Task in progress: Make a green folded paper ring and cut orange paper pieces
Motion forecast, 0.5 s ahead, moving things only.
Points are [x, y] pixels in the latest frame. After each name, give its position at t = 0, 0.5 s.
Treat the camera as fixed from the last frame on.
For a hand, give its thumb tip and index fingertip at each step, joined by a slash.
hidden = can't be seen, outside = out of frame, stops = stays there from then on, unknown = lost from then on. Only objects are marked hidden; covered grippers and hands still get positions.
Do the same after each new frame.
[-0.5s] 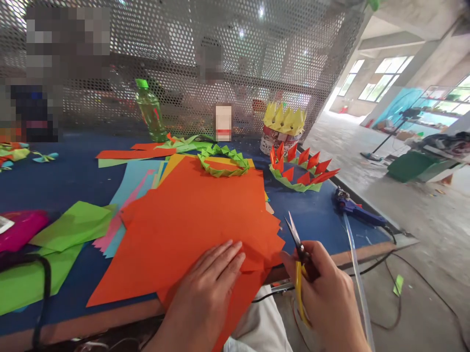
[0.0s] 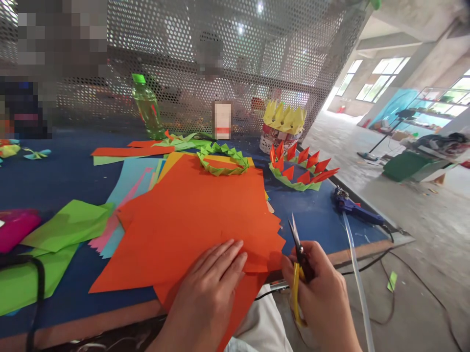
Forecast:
scissors with yellow and red handles: [300, 262] [321, 278]
orange paper sheet: [195, 227] [216, 226]
left hand: [228, 273]/[247, 256] [222, 283]/[249, 264]
right hand: [284, 260]/[291, 259] [295, 269]/[299, 271]

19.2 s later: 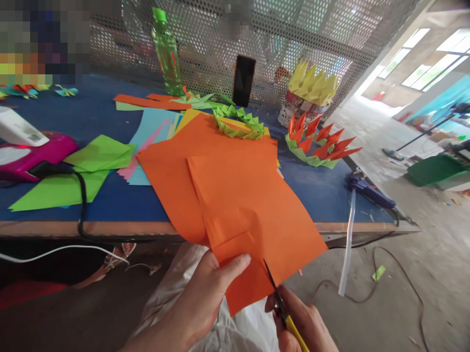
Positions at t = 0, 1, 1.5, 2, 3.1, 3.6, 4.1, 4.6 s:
scissors with yellow and red handles: [282, 308] hidden hidden [279, 301] [278, 294] [278, 290] stops
orange paper sheet: [251, 220] [253, 222] [254, 224] [255, 225] stops
left hand: [256, 252]/[259, 249] [256, 254]/[257, 247] [257, 255]/[260, 252] [258, 257]/[260, 252] [259, 258]/[260, 248] [260, 261]/[262, 246] [263, 265]/[265, 252] [264, 267]/[266, 250]

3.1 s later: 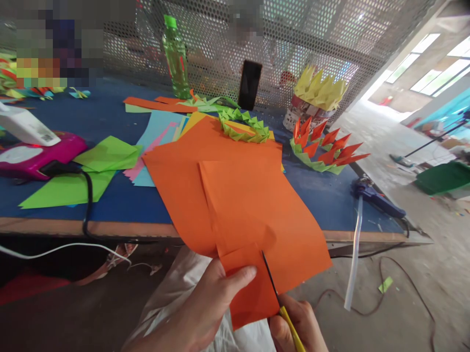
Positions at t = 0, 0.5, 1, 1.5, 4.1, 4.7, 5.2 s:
scissors with yellow and red handles: [281, 305] [280, 300] [280, 298] [280, 297] [309, 204] stops
orange paper sheet: [258, 232] [260, 232] [260, 234] [260, 234] [221, 201] [213, 191] [199, 201]
left hand: [261, 265]/[262, 255] [262, 269]/[265, 253] [266, 273]/[268, 259] [266, 275]/[268, 257] [224, 231]/[223, 221] [228, 240]/[243, 229] [170, 241]/[188, 214]
right hand: [271, 325]/[270, 330] [269, 318]/[266, 331] [274, 321]/[249, 293] [276, 325]/[249, 279] [306, 209]/[312, 199] [261, 252]/[240, 238] [269, 247]/[253, 235]

